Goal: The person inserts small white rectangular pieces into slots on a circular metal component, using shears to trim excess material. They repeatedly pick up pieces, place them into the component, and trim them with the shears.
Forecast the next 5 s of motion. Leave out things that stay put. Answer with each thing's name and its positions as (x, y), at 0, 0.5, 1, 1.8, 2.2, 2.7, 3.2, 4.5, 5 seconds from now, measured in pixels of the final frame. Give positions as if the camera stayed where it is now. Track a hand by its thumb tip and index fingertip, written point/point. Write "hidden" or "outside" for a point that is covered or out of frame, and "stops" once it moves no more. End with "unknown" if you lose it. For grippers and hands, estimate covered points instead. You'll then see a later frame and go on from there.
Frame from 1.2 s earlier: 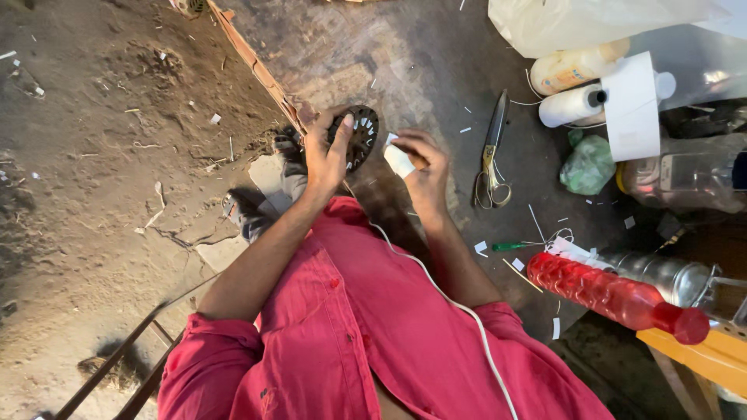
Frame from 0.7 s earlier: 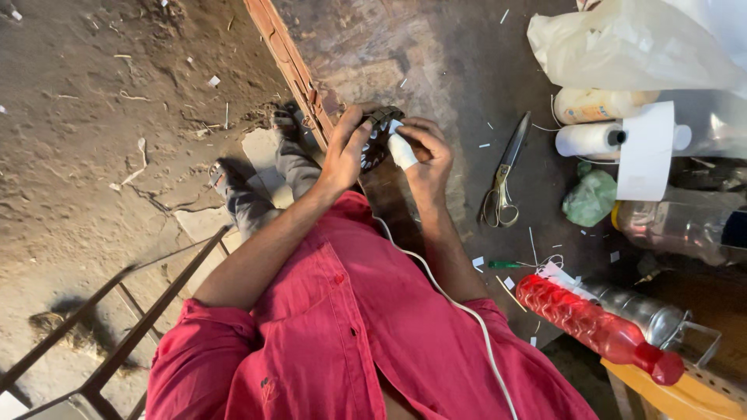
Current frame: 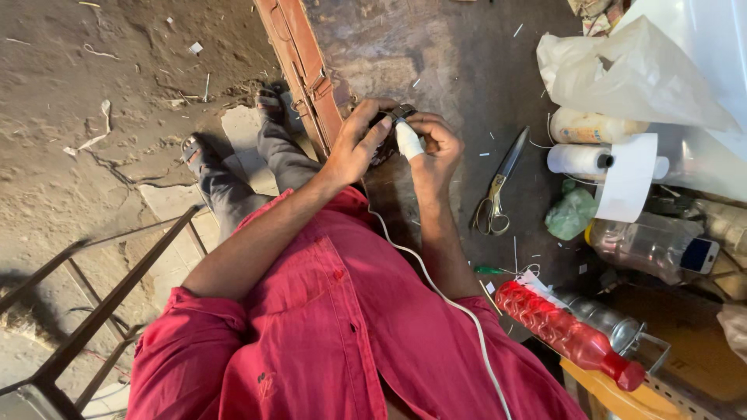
round slotted metal stator: (386, 132) (389, 130) (388, 134) (406, 171) (411, 178) (404, 160) (393, 123) stops
left hand: (386, 121)/(393, 106) (387, 124)/(396, 107) (387, 126)/(386, 112) (416, 177)/(417, 151) (423, 183)/(429, 153) (416, 168)/(429, 131) (395, 105)/(399, 76) (392, 108)/(393, 100) (397, 105)/(400, 96)
right hand: (402, 130)/(404, 128) (398, 129)/(404, 125) (405, 154)/(410, 141) (452, 147)/(428, 146) (448, 158)/(429, 154) (448, 152)/(426, 145) (440, 117)/(411, 102) (424, 120)/(409, 114) (420, 115)/(410, 105)

